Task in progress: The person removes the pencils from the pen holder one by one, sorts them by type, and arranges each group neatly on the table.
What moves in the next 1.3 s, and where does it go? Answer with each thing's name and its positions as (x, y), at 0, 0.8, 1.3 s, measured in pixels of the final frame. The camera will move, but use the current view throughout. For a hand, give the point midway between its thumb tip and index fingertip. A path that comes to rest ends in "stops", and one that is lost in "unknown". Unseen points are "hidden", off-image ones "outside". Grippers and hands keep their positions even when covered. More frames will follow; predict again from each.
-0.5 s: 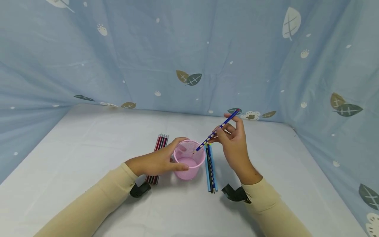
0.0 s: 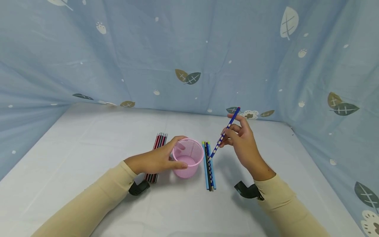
dark blue pencil with white spots: (225, 133) (216, 157) hidden
right hand: (225, 122) (213, 148) unknown

